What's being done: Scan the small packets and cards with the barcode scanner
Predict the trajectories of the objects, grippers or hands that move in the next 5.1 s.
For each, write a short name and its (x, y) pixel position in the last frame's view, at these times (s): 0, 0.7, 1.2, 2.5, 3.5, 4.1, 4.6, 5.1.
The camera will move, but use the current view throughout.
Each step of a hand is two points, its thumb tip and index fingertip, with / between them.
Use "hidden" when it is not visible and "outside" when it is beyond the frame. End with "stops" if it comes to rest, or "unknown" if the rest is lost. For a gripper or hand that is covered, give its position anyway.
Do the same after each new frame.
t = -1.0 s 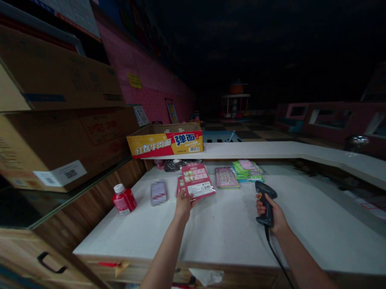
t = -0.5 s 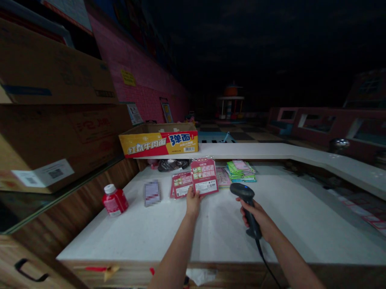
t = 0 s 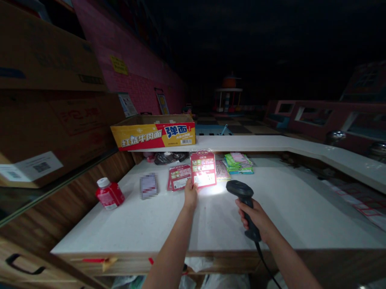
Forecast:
black barcode scanner: (245, 204) (242, 201) (249, 191) (253, 189) (253, 191) stops
red card packet: (203, 169) (203, 169) (204, 169) (218, 169) stops
red card packet: (180, 177) (180, 177) (180, 177) (180, 177) (180, 177) (180, 177) (185, 179) (196, 170)
left hand: (199, 183)/(197, 179) (200, 181)/(196, 179) (200, 181)/(197, 179) (213, 176)/(209, 174) (211, 177)/(207, 171) (182, 186)/(169, 185) (183, 185)/(178, 186) (194, 184)/(191, 180)
right hand: (234, 200)/(239, 205) (232, 197)/(237, 202) (246, 183)/(241, 186) (252, 181)/(247, 185) (252, 183)/(248, 185) (252, 185)/(249, 186) (253, 185)/(249, 187) (250, 185)/(247, 188)

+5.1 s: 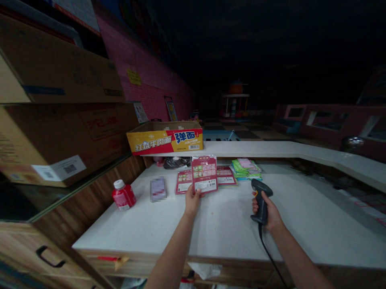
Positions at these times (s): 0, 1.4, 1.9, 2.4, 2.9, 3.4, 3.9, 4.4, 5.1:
black barcode scanner: (261, 199) (240, 203) (265, 201) stops
red card packet: (204, 174) (202, 174) (203, 175) (217, 176) (224, 174) stops
left hand: (201, 188)/(199, 184) (200, 187)/(197, 183) (202, 187)/(197, 184) (213, 181)/(208, 179) (220, 182)/(213, 178) (218, 183)/(220, 178) (216, 183)/(216, 183) (220, 185)/(220, 182) (194, 186)/(184, 181)
right hand: (258, 191)/(255, 194) (230, 198)/(236, 204) (262, 193)/(259, 195) stops

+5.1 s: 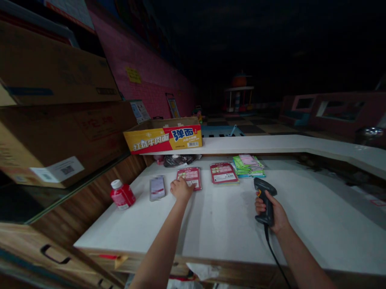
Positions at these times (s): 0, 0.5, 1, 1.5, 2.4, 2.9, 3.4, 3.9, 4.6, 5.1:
black barcode scanner: (266, 199) (266, 200) (266, 200) (247, 208) (242, 211) (238, 204) (264, 201) stops
red card packet: (189, 178) (185, 184) (198, 172) (202, 173) (202, 175) (200, 174) (207, 177) (221, 171) (224, 171) (223, 175)
left hand: (193, 184)/(183, 180) (183, 192)/(175, 190) (195, 184)/(192, 180) (198, 186)/(197, 182) (199, 186)/(197, 182) (199, 186)/(197, 182) (201, 186)/(198, 182) (213, 173)/(209, 172) (217, 176)/(216, 177) (198, 181)/(193, 177)
right hand: (263, 192)/(260, 193) (263, 193)/(260, 193) (262, 194)/(259, 195) (237, 202)/(241, 206) (230, 206)/(237, 214) (229, 198)/(233, 204) (263, 194)/(259, 198) stops

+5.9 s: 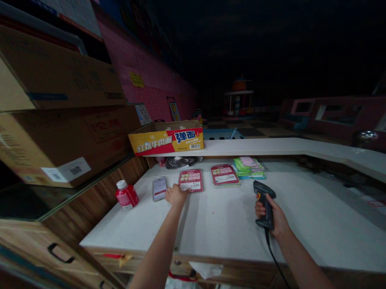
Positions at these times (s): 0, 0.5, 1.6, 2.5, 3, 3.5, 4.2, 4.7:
black barcode scanner: (265, 201) (265, 201) (265, 203) (253, 211) (254, 213) (249, 207) (271, 204) (270, 203)
red card packet: (191, 181) (192, 183) (208, 173) (210, 172) (210, 173) (210, 173) (210, 175) (224, 173)
left hand: (189, 189)/(177, 188) (177, 193)/(178, 192) (207, 185)/(202, 182) (208, 187)/(204, 183) (207, 188)/(205, 183) (208, 187)/(205, 184) (206, 186)/(203, 181) (218, 177)/(214, 173)
right hand: (263, 195)/(259, 196) (262, 195)/(260, 196) (262, 195)/(259, 197) (243, 205)/(243, 207) (243, 207)/(247, 212) (238, 202)/(243, 209) (268, 196)/(265, 200) (269, 194)/(265, 198)

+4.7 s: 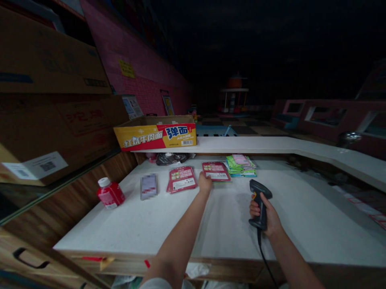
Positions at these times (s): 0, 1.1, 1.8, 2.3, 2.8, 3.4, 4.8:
black barcode scanner: (260, 201) (260, 202) (261, 203) (261, 203) (261, 202) (260, 202) (244, 210)
red card packet: (182, 179) (182, 179) (182, 179) (182, 179) (182, 176) (207, 168) (210, 168)
left hand: (210, 175)/(206, 171) (221, 183)/(224, 177) (183, 186)/(170, 185) (170, 188)/(168, 187) (178, 181)/(173, 181) (205, 182)/(202, 177) (206, 182)/(202, 178)
right hand: (259, 193)/(255, 197) (258, 194)/(256, 198) (258, 196)/(256, 198) (258, 196)/(256, 198) (258, 195)/(256, 198) (258, 195)/(256, 198) (233, 203)/(239, 213)

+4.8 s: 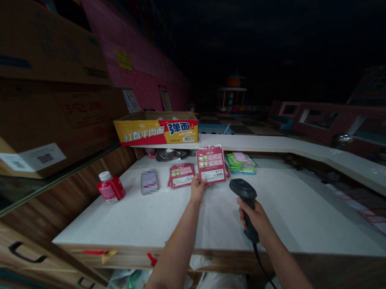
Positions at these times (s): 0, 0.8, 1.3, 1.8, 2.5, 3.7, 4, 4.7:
black barcode scanner: (247, 204) (262, 199) stops
red card packet: (211, 165) (211, 169) (218, 165) (219, 166) stops
left hand: (208, 178)/(204, 174) (206, 178)/(200, 175) (212, 170)/(209, 170) (208, 172)/(205, 171) (209, 172)/(204, 169) (189, 179)/(177, 173) (185, 184)/(172, 180) (178, 191)/(166, 185)
right hand: (236, 198)/(241, 207) (261, 191)/(257, 193) (260, 188)/(255, 191) (260, 188)/(255, 191) (259, 189)/(255, 191) (260, 191)/(257, 193) stops

